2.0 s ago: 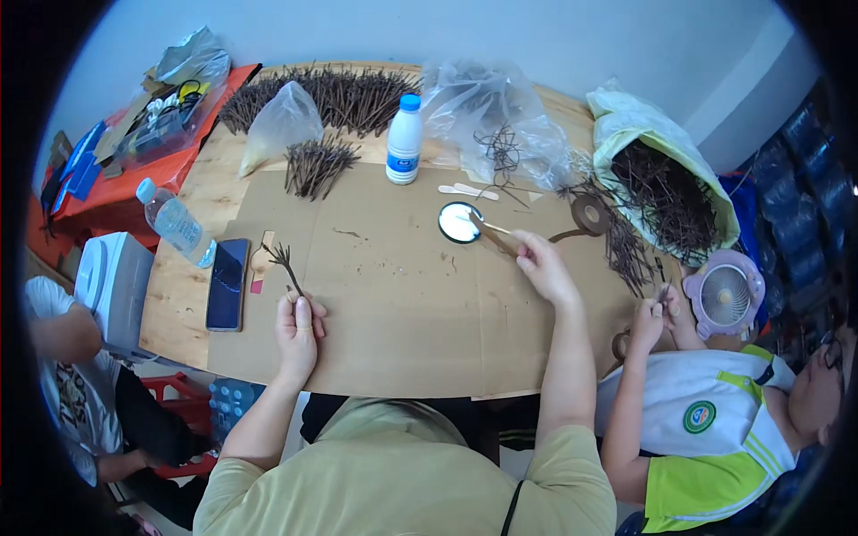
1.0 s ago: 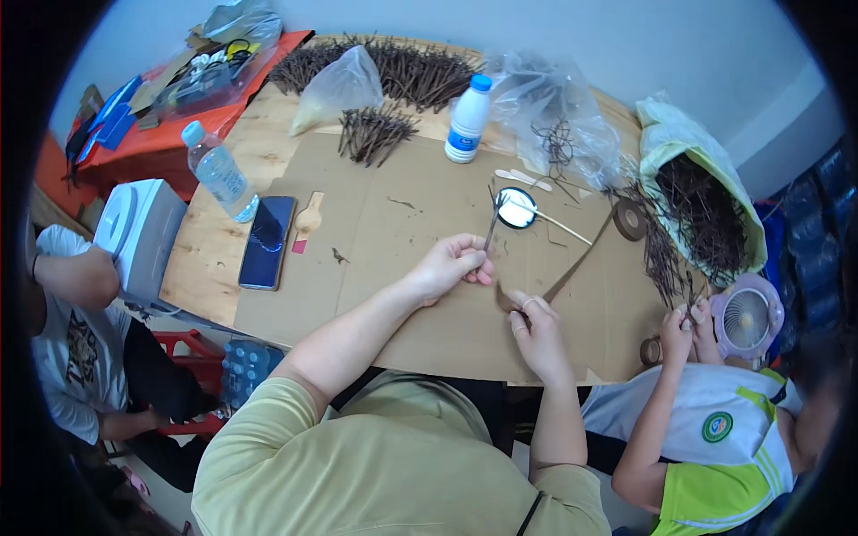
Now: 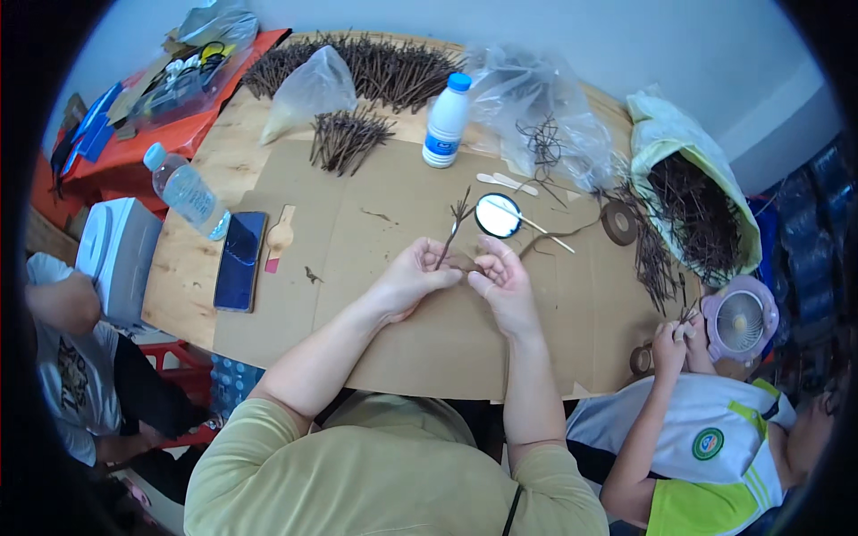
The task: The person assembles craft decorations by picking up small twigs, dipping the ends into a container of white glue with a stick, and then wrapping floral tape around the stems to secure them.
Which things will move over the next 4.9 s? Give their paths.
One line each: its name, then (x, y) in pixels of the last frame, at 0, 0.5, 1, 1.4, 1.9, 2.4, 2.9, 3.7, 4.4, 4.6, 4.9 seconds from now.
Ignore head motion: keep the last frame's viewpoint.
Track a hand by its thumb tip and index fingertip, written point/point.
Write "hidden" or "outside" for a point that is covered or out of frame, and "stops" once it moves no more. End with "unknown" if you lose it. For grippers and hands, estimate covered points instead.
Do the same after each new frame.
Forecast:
branched brown twig: (453, 230) (440, 239) (458, 241) (470, 247) (476, 259) (481, 258) stops
left hand: (458, 271)/(450, 254) (456, 278)/(442, 263) (452, 270)/(450, 262) (459, 275)/(461, 266) (465, 283)/(464, 251) (467, 288)/(479, 253) (469, 287)/(476, 252) (468, 287)/(481, 257) (469, 285)/(481, 255) (468, 286)/(480, 255) (467, 285)/(478, 263)
right hand: (471, 278)/(483, 239) (462, 294)/(470, 250) (476, 283)/(476, 266) (482, 272)/(486, 264) (489, 264)/(496, 259) stops

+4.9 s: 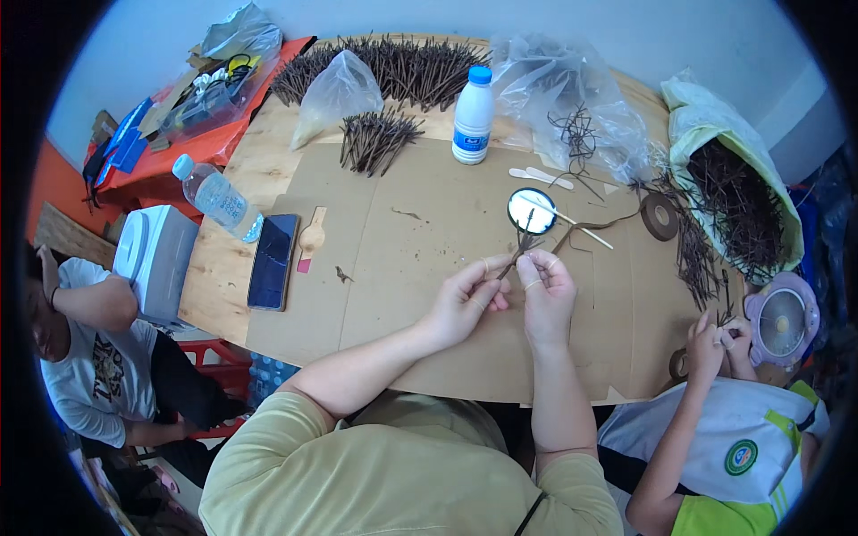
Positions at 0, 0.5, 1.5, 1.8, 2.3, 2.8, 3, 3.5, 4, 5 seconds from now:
branched brown twig: (516, 255) (515, 260) (487, 286) (481, 286) (491, 286) (484, 284) (484, 286) (502, 283) (499, 278) (504, 274)
left hand: (497, 284)/(508, 260) (495, 284)/(506, 261) (489, 271)/(488, 247) (483, 267)/(488, 252) (489, 259)/(497, 249) (489, 269)/(485, 273) (489, 268)/(486, 276) (497, 265)/(504, 273) (504, 261)/(497, 265) (502, 258)/(506, 263)
right hand: (524, 259)/(526, 254) (527, 260)/(529, 254) (492, 279)/(494, 274) (499, 288)/(499, 282) (496, 283)/(492, 279) (495, 286)/(496, 283) (500, 287)/(501, 285) (509, 283)/(503, 284) (502, 277)/(504, 272) (510, 275)/(505, 272)

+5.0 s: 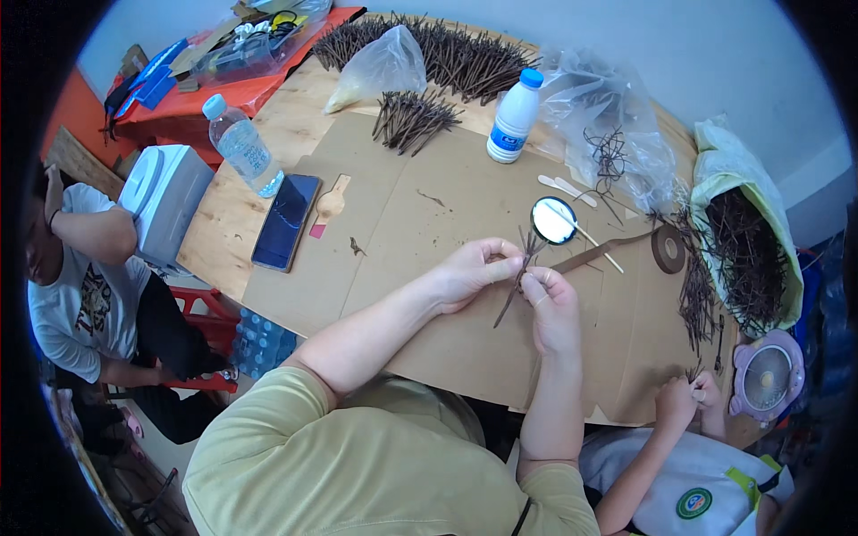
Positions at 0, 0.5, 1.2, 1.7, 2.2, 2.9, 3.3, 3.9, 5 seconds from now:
branched brown twig: (519, 276) (510, 279) (510, 275) (510, 273) (514, 267) (506, 260) (511, 267) (514, 260) (521, 258)
left hand: (521, 260)/(524, 266) (515, 261)/(518, 273) (514, 259)/(518, 272) (519, 267)/(519, 267) (515, 258)/(524, 267) (507, 251)/(506, 255) (512, 255)/(517, 255) (515, 257)/(523, 250) (519, 260)/(533, 249)
right hand: (525, 278)/(520, 274) (516, 287)/(511, 278) (515, 287)/(511, 282) (515, 282)/(516, 280) (516, 288)/(512, 281) (512, 285)/(515, 281) (511, 290)/(506, 286) (517, 285)/(515, 278) (513, 288)/(510, 287)

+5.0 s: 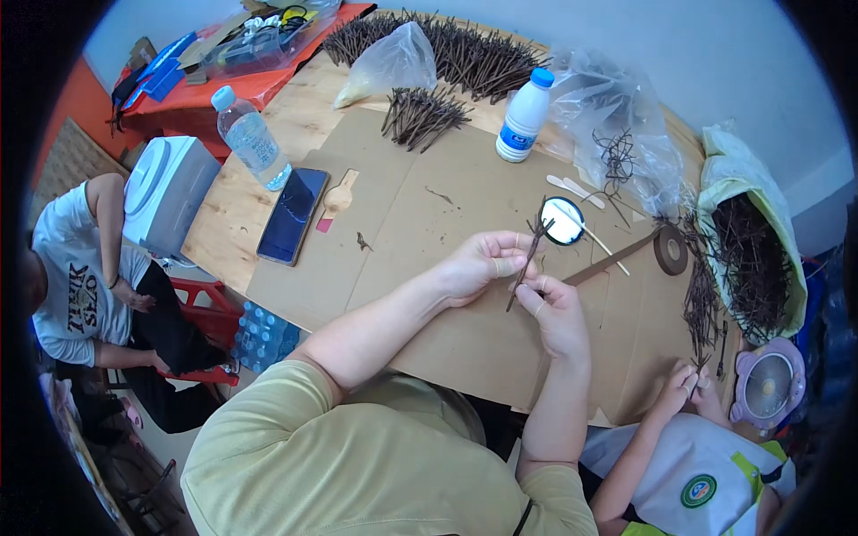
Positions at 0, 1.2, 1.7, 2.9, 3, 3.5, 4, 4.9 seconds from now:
branched brown twig: (528, 257) (526, 250) (540, 242) (530, 239) (524, 235) (524, 242) (527, 235) (490, 273)
left hand: (526, 259)/(540, 249) (525, 262)/(535, 254) (531, 273)/(533, 269) (523, 263)/(534, 258) (522, 263)/(534, 259) (521, 260)/(536, 247) (521, 264)/(534, 253) (516, 267)/(528, 262)
right hand: (519, 287)/(517, 286) (525, 286)/(525, 283) (526, 285)/(527, 281) (525, 290)/(525, 286) (524, 285)/(525, 279) (520, 290)/(519, 287) (523, 285)/(522, 282) (533, 287)/(539, 283)

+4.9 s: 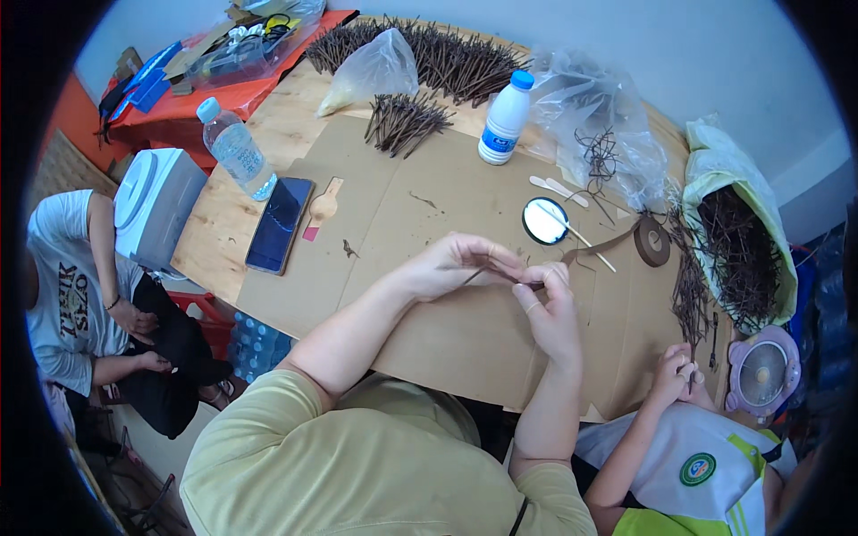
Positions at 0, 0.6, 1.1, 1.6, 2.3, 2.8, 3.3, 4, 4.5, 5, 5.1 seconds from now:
branched brown twig: (476, 275) (476, 296) (481, 305) (476, 288) (475, 288) (475, 287) (485, 286) (480, 278) (447, 270) (475, 279) (476, 279)
wooden glue stick: (583, 240) (583, 240) (581, 238) (572, 241) (559, 247) (574, 235) (470, 221) stops
left hand: (502, 268)/(513, 262) (502, 272)/(513, 267) (509, 275)/(518, 271) (498, 253)/(509, 255) (498, 252)/(508, 255) (499, 250)/(507, 256) (510, 270)/(522, 264) (506, 279)/(521, 261) (495, 272)/(507, 258) (504, 256)/(508, 245) (504, 258)/(507, 246)
right hand: (519, 288)/(525, 283) (534, 283)/(545, 277) (586, 267)/(590, 265) (588, 249)/(590, 244) (584, 251)/(586, 244) (595, 245)/(599, 235) (531, 277)/(532, 253) (525, 272)/(523, 274) (507, 291)/(507, 289) (526, 290)/(534, 266) (515, 284)/(521, 264)

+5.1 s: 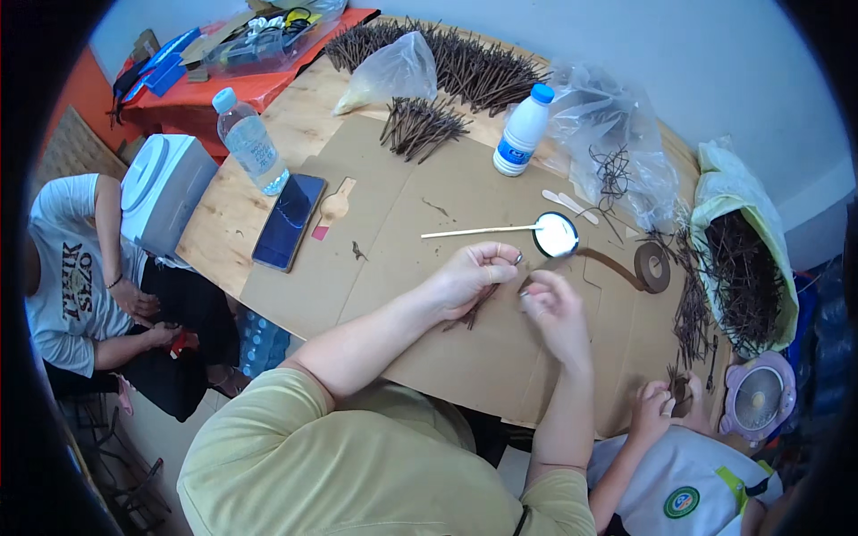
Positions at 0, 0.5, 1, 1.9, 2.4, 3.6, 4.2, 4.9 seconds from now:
branched brown twig: (484, 291) (502, 299) (503, 306) (505, 298) (504, 308) hidden hidden hidden
branched brown twig: hidden hidden hidden hidden hidden hidden (658, 244) (528, 239)
left hand: (514, 272)/(517, 259) (522, 272)/(521, 246) (515, 271)/(518, 258) (516, 266)/(510, 259) (517, 271)/(514, 266) (567, 204)/(585, 199) (650, 223)/(648, 221) (513, 241)/(542, 232)
right hand: (523, 299)/(529, 279) (498, 301)/(501, 304) (501, 312)/(498, 315) (507, 303)/(509, 293) (509, 306)/(500, 301) (508, 395)/(494, 355) (532, 395)/(510, 367) (616, 325)/(594, 326)

